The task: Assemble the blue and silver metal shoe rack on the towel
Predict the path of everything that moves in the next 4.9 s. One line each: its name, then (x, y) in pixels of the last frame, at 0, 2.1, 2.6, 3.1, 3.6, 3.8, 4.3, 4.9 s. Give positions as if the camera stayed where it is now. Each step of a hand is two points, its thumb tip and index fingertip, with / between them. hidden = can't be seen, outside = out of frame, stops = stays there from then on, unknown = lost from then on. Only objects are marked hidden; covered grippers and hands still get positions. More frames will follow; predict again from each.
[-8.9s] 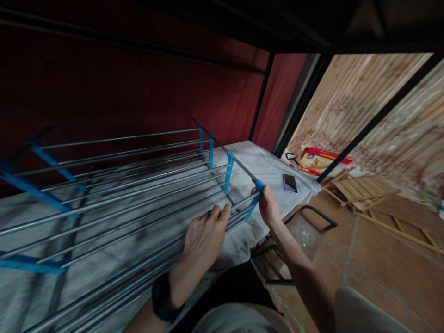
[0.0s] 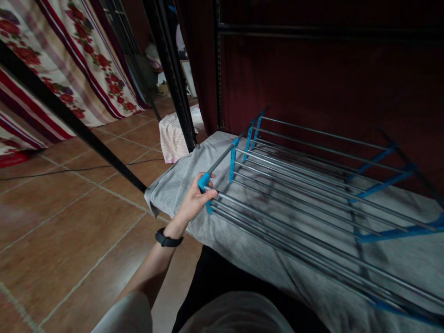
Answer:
blue and silver metal shoe rack: (305, 196) (291, 180) (291, 182) (294, 183) (290, 178) (292, 177) (296, 178) (299, 181)

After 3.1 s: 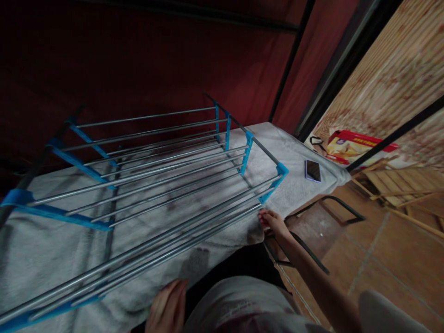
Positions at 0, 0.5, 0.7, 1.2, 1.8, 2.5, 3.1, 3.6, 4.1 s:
blue and silver metal shoe rack: (166, 183) (167, 178) (168, 176) (171, 175) (172, 177) stops
left hand: (183, 295)/(189, 280) (220, 227)/(222, 223) (220, 227)/(222, 224) (222, 222)/(223, 216) stops
right hand: (261, 214)/(262, 214) (253, 217)/(251, 216) (252, 215)/(250, 213) (250, 214)/(250, 213) (271, 205)/(271, 201) (268, 199)/(264, 193) stops

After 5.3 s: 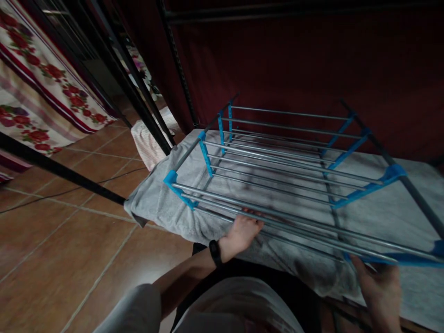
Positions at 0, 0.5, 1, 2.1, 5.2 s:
blue and silver metal shoe rack: (281, 178) (281, 175) (281, 174) (282, 176) (260, 168)
left hand: (256, 227)/(263, 222) (216, 216)/(218, 213) (208, 207)/(202, 210) (202, 203)/(189, 198) (225, 232)/(228, 222)

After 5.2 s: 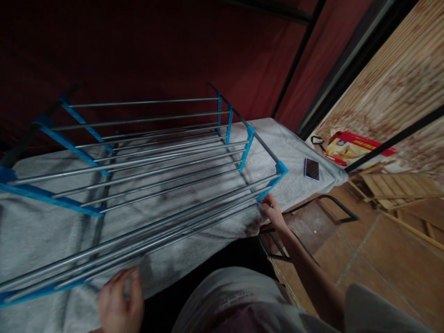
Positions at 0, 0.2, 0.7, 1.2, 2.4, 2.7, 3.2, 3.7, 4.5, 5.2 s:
blue and silver metal shoe rack: (166, 174) (168, 173) (166, 172) (166, 173) (167, 172) (167, 171) (167, 171) (184, 172) (186, 170) (187, 169)
left hand: (155, 271)/(154, 257) (179, 251)/(179, 239) (178, 240)/(181, 234) (177, 240)/(183, 234) (179, 239)/(189, 230) (178, 239)/(188, 229) (182, 240)/(190, 233) (171, 248)/(180, 241) (103, 291)/(104, 286) (88, 284)/(92, 282)

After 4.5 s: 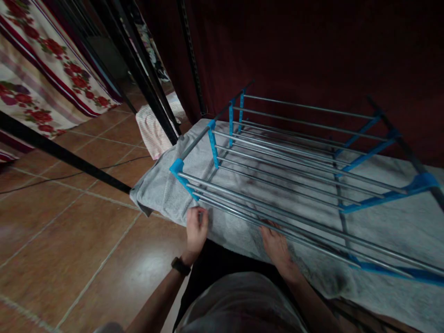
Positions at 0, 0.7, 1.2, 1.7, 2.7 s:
blue and silver metal shoe rack: (290, 171) (293, 171) (294, 175) (296, 174) (299, 175)
left hand: (206, 212)/(206, 210) (200, 201)/(201, 201) (205, 206)/(205, 202) (205, 205)/(206, 202) (208, 206)/(209, 204)
right hand: (263, 230)/(257, 230) (266, 231)/(260, 225) (268, 231)/(263, 228) (270, 232)/(265, 230) (274, 233)/(267, 229)

